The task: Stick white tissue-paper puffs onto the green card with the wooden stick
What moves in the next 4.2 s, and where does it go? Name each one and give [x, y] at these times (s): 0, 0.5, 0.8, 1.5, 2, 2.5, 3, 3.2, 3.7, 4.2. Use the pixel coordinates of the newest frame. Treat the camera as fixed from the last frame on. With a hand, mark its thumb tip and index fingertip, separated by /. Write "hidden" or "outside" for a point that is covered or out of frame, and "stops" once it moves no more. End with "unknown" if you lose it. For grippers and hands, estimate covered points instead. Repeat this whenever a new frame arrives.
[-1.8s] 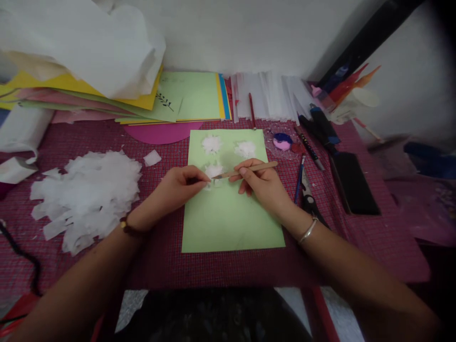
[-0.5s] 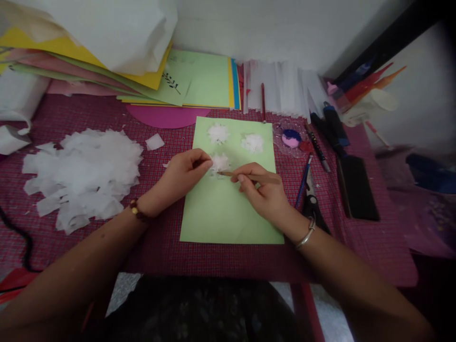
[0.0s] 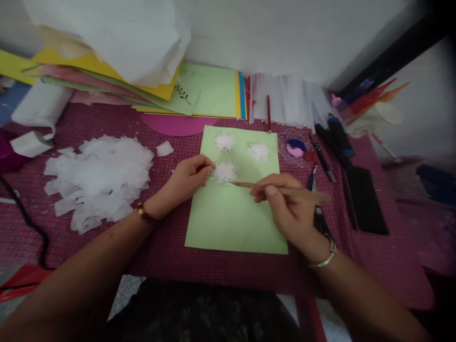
wooden stick: [278, 190] [272, 173] [270, 174] [265, 178] [267, 176] [263, 174] [261, 173] [262, 172] [261, 183] [259, 180]
small white tissue piece: hidden hidden hidden [165, 150] [170, 145] [217, 173] [220, 180] [218, 184] [222, 183] [223, 181]
left hand: [213, 170]/[215, 173] [165, 148]/[168, 146] [168, 147]/[162, 147] [161, 149]/[165, 149] [170, 148]/[157, 146] [215, 172]/[212, 174] [217, 178]/[213, 176] [215, 183]/[210, 184] [217, 184]/[212, 185] [217, 186]/[215, 184]
right hand: [262, 187]/[253, 190] [264, 167]/[259, 175] [261, 169]/[258, 176] [255, 174]/[252, 181] [256, 172]/[254, 179] [257, 169]/[254, 175] [256, 167]/[253, 172] [257, 166]/[254, 171] [253, 180]/[246, 187] [250, 178]/[244, 185]

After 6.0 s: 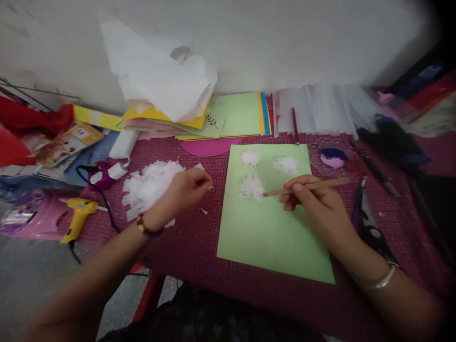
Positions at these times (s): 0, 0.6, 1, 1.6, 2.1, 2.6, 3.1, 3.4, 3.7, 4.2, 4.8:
wooden stick: [305, 187] [312, 185] [306, 190] [286, 202] [266, 217] [300, 205] [283, 203] [285, 192] [287, 189] [296, 189] [294, 192]
small white tissue piece: hidden [198, 170] [238, 188] [246, 191] [253, 196] [255, 193] hidden hidden hidden hidden hidden
small white tissue square: [199, 167] [199, 167] [199, 167] [199, 167] [199, 167] [199, 167] [199, 167] [199, 167] [199, 167] [199, 169] [215, 175]
left hand: [210, 183]/[211, 187] [196, 167]/[189, 170] [232, 186]/[232, 187] [240, 186]/[239, 190] [250, 198]/[253, 198] [250, 194]/[249, 200] [234, 174]/[235, 173] [224, 168]/[223, 167] [198, 154]/[198, 153] [197, 168]/[199, 167] [220, 177]/[217, 167]
right hand: [291, 183]/[287, 189] [301, 179]/[296, 184] [293, 186]/[287, 191] [275, 203]/[265, 203] [266, 219]/[258, 217] [285, 203]/[274, 202] [273, 204]/[264, 205] [276, 191]/[269, 194] [278, 186]/[271, 189] [285, 185]/[279, 191] [284, 188]/[277, 191]

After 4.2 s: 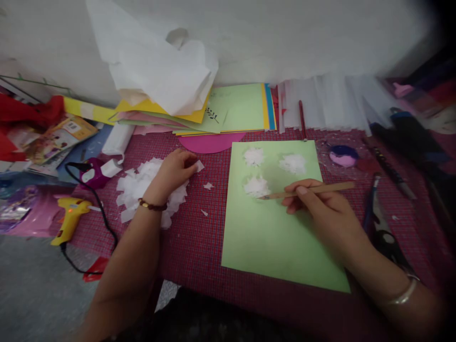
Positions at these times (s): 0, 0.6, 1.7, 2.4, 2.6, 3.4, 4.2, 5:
wooden stick: [306, 191] [304, 194] [302, 189] [302, 196] [318, 206] [272, 226] [315, 199] [296, 225]
small white tissue piece: hidden [216, 171] [244, 184] [259, 194] [261, 196] [257, 192] hidden hidden
small white tissue square: [198, 166] [217, 174] [247, 244] [247, 244] [247, 244] [247, 244] [250, 236] [264, 223]
left hand: [196, 165]/[198, 165] [222, 177]/[219, 166] [246, 183]/[237, 188] [252, 197]/[252, 199] [255, 195]/[254, 197] [251, 186]/[248, 191] [244, 242]/[245, 243] [263, 218]/[260, 207]
right hand: [295, 185]/[287, 192] [293, 189]/[285, 193] [302, 196]/[284, 190] [296, 188]/[282, 196] [305, 195]/[289, 205] [270, 226]/[264, 226] [308, 185]/[297, 201] [271, 220]/[275, 227]

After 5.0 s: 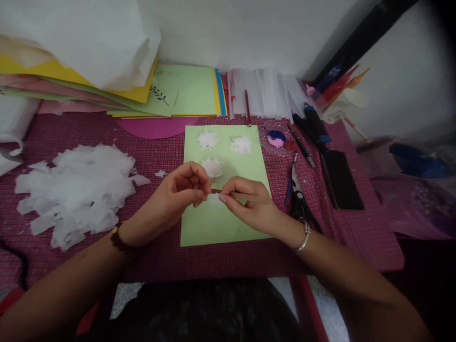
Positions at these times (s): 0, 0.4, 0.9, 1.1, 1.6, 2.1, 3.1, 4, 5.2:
wooden stick: [240, 196] [259, 171] [245, 172] [243, 171] [245, 169] [243, 179] [255, 168] [253, 171] [260, 166]
small white tissue square: [213, 199] [186, 160] [196, 169] [198, 170] [213, 178] [212, 179] hidden hidden hidden
small white tissue piece: [142, 180] [142, 180] [142, 180] [142, 180] [142, 180] [142, 180] [142, 180] [210, 163] [219, 175]
left hand: [211, 194]/[209, 185] [188, 162]/[183, 168] [198, 168]/[189, 171] [199, 169]/[193, 172] [206, 180]/[208, 183] [208, 180]/[207, 181] [203, 223]/[208, 219] [211, 165]/[207, 155] [213, 176]/[214, 180]
right hand: [220, 196]/[224, 201] [242, 170]/[243, 180] [235, 169]/[236, 176] [231, 167]/[233, 175] [236, 165]/[237, 173] [233, 176]/[234, 186] [246, 163]/[244, 171] [240, 171]/[240, 176] [246, 165]/[247, 172]

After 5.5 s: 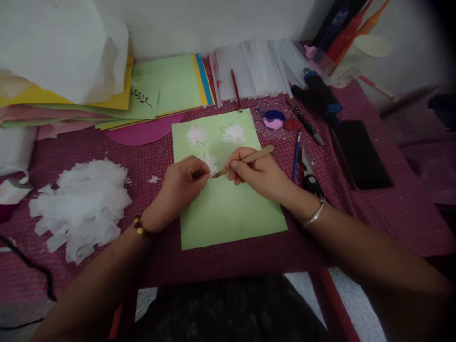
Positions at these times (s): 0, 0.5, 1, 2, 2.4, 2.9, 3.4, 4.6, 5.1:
wooden stick: [244, 162] [240, 166] [257, 154] [256, 155] [255, 155] [239, 164] [253, 159] stops
small white tissue piece: hidden hidden hidden [122, 154] [128, 149] [195, 166] [207, 174] hidden hidden
left hand: [207, 173]/[207, 178] [190, 163]/[194, 160] [190, 179]/[196, 169] [110, 163]/[118, 160] [128, 148]/[117, 154] [194, 168]/[190, 170] [201, 180]/[202, 178] [191, 163]/[190, 167] [168, 186]/[172, 187]
right hand: [229, 163]/[229, 170] [227, 165]/[223, 175] [243, 150]/[240, 159] [242, 153]/[239, 162] [238, 154]/[237, 161] [230, 161]/[229, 169] [241, 157]/[237, 165] [245, 154]/[242, 163] [241, 153]/[239, 163]

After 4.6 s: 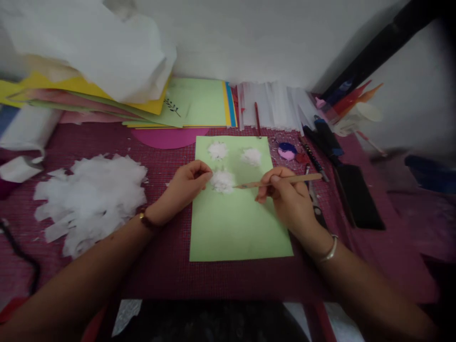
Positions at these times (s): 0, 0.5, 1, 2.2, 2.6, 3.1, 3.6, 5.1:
wooden stick: [276, 181] [272, 180] [272, 180] [258, 188] [252, 185] [259, 184] [259, 190] [241, 196]
small white tissue piece: hidden hidden hidden [189, 180] [196, 192] [226, 190] [223, 190] hidden
left hand: [212, 175]/[210, 178] [188, 193]/[191, 195] [123, 152]/[122, 159] [191, 177]/[189, 173] [201, 185]/[197, 185] [219, 196]/[222, 189] [220, 190]/[220, 184] [214, 196]/[215, 194]
right hand: [268, 178]/[264, 185] [262, 175]/[258, 184] [258, 177]/[256, 185] [248, 184]/[247, 191] [244, 181]/[241, 186] [251, 179]/[247, 184] [248, 187]/[245, 193] [242, 206]/[234, 207]

